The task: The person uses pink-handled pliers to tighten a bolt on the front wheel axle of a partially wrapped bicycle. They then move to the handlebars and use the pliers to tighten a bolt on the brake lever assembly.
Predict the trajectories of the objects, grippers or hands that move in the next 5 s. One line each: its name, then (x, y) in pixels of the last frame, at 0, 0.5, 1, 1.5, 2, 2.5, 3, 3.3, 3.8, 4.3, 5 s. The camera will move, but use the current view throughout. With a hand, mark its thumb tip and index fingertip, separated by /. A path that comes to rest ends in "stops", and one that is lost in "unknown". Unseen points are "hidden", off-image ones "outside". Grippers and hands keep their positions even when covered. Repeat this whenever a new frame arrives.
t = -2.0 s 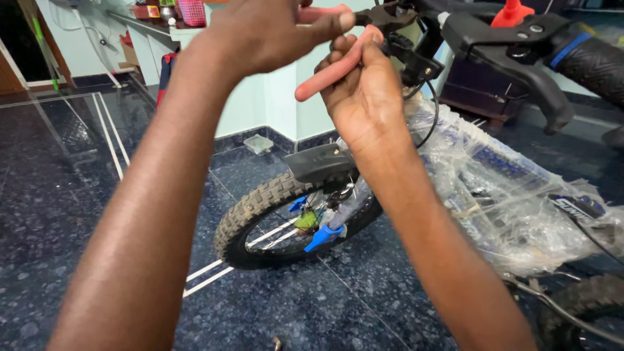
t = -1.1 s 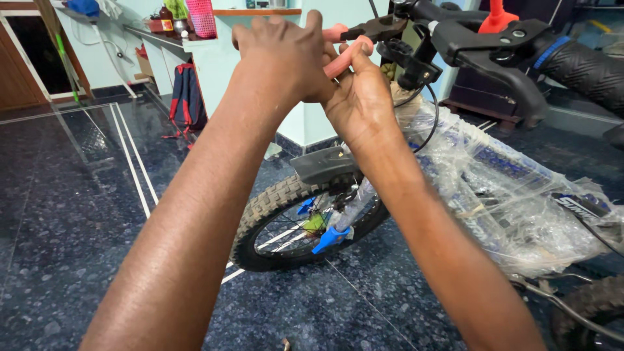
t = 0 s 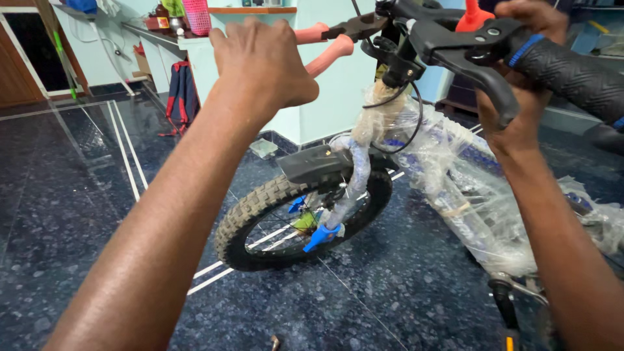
pink-handled pliers: (328, 41) (336, 51) (330, 38) (327, 42) (335, 43) (330, 48) (338, 45) (331, 47) (337, 45) (349, 41) (322, 67)
partially wrapped bicycle: (429, 156) (436, 158) (436, 157) (430, 155) (432, 167) (443, 174) (442, 172) (448, 175) (460, 175) (464, 180) (443, 164)
left hand: (342, 51)/(312, 34) (351, 60)/(316, 54) (333, 49)/(305, 29) (335, 55)/(306, 43) (357, 46)/(307, 22) (343, 67)/(314, 52) (357, 58)/(320, 37) (323, 87)/(299, 60) (358, 53)/(318, 35) (372, 50)/(332, 42) (274, 58)/(273, 49)
right hand: (473, 57)/(512, 22) (447, 45)/(482, 13) (485, 43)/(506, 19) (498, 43)/(514, 21) (459, 53)/(486, 16) (489, 52)/(518, 30) (503, 34)/(516, 42) (501, 42)/(517, 50) (503, 38)/(521, 46) (499, 38)/(518, 40) (517, 57)/(541, 59)

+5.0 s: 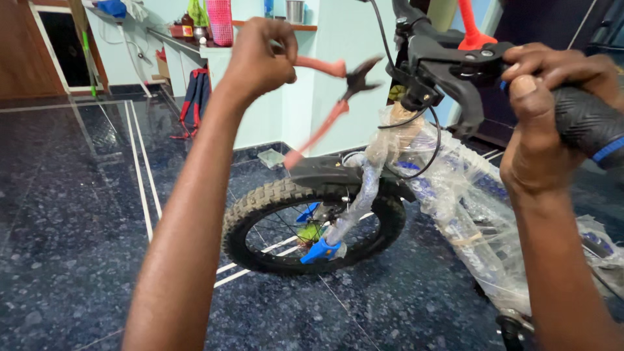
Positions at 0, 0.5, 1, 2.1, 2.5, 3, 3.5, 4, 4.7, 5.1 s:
pink-handled pliers: (334, 83) (294, 169) (292, 210) (352, 122) (361, 101) (353, 87) (351, 87) (348, 87) (351, 76) (351, 70)
partially wrapped bicycle: (444, 177) (443, 172) (432, 194) stops
left hand: (290, 70)/(290, 62) (285, 114)/(292, 120) (259, 161)/(263, 172) (284, 159)/(274, 142) (293, 137)/(283, 113) (285, 125)/(259, 91) (292, 120)/(274, 90) (289, 123)/(275, 92) (292, 122)/(265, 82) (297, 128)/(268, 77)
right hand: (523, 84)/(548, 88) (525, 80)/(548, 80) (320, 186)/(312, 200) (356, 116)/(371, 103) (386, 90)/(389, 88) (386, 77)/(379, 86) (385, 73)/(373, 79) (387, 66)/(375, 78) (388, 57)/(376, 72) (392, 49)/(374, 61)

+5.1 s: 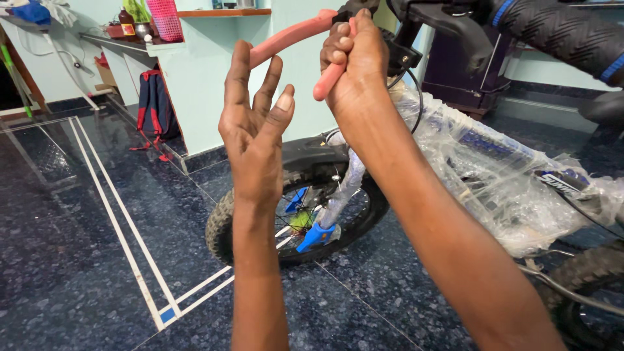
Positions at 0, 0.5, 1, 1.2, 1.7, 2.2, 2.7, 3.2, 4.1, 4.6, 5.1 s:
pink-handled pliers: (331, 31) (322, 24) (311, 18) (309, 15) (316, 11) (325, 12) (344, 19) (302, 18) (316, 163) (258, 143) (288, 94)
partially wrapped bicycle: (421, 158) (421, 158) (421, 158) (421, 158) (421, 158) (421, 158) (432, 151) (429, 145) (424, 142) stops
left hand: (287, 99)/(243, 46) (295, 63)/(218, 20) (314, 34)/(212, 3) (305, 28)/outside (317, 22)/outside (330, 28)/outside (355, 37)/(249, 21) (242, 32)/(204, 1) (249, 162)/(252, 158) (195, 158)/(194, 145) (233, 111)/(258, 99)
right hand: (368, 6)/(350, 22) (358, 6)/(335, 9) outside/(324, 7) outside/(329, 10) (330, 49)/(344, 14) (507, 42)/(527, 28) (510, 33)/(530, 19) (529, 45)/(550, 27) (372, 113)/(381, 88) (264, 130)/(235, 112) (281, 92)/(283, 75)

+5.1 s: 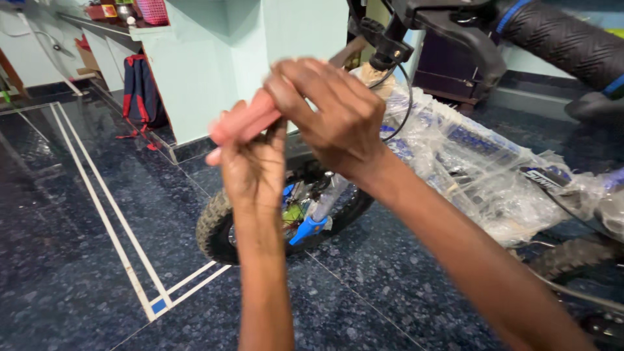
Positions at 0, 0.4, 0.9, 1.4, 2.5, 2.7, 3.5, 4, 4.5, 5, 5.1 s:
pink-handled pliers: (278, 98) (313, 73) (313, 32) (303, 31) (301, 27) (299, 23) (303, 12) (315, 16) (300, 3) (292, 9) (293, 10)
left hand: (221, 113)/(247, 100) (239, 54)/(259, 59) outside/(251, 3) (247, 3)/(258, 10) (307, 48)/(211, 25) (299, 34)/(211, 17) (290, 10)/outside (318, 13)/(229, 9) outside (254, 26)/outside (257, 29)/outside
right hand: (271, 98)/(273, 81) (322, 106)/(328, 106) (322, 65)/(326, 61) (314, 56)/(311, 53) (313, 42)/(310, 35) (314, 35)/(308, 21) (501, 88)/(562, 20) (546, 68)/(553, 43) (553, 62)/(565, 41) (563, 61)/(565, 40) (566, 62)/(566, 43)

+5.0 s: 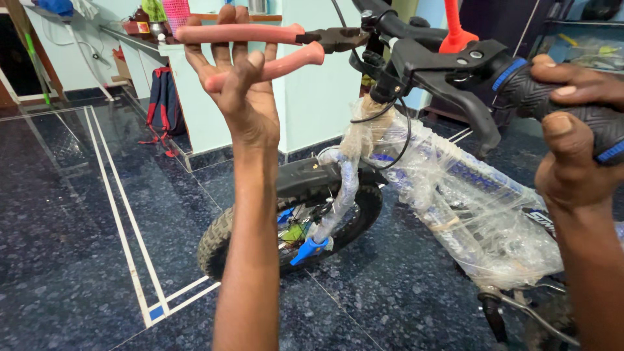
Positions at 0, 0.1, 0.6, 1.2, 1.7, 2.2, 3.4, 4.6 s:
left hand: (248, 63)/(194, 20) (251, 65)/(190, 23) (250, 65)/(178, 48) (255, 69)/(191, 55) (250, 58)/(197, 38) (250, 54)/(210, 31) (237, 35)/(232, 39) (248, 45)/(206, 17)
right hand: (549, 118)/(555, 93) (551, 120)/(557, 97) (548, 119)/(556, 98) (547, 118)/(561, 98) (545, 121)/(559, 107) (553, 120)/(563, 101) (332, 85)/(328, 73) (362, 65)/(362, 57)

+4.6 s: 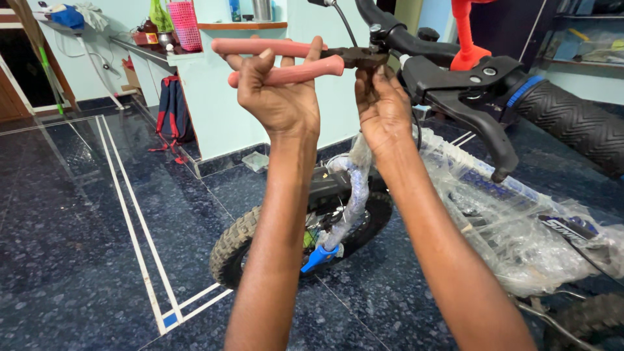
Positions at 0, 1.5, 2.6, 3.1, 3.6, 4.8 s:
left hand: (266, 58)/(222, 30) (260, 38)/(237, 18) (258, 69)/(214, 62) (253, 44)/(208, 26) (254, 48)/(231, 27) (249, 49)/(230, 36)
right hand: (377, 71)/(376, 62) (386, 57)/(377, 55) (382, 59)/(381, 48) (379, 62)/(380, 54) (384, 61)/(382, 55) (570, 144)/(566, 110)

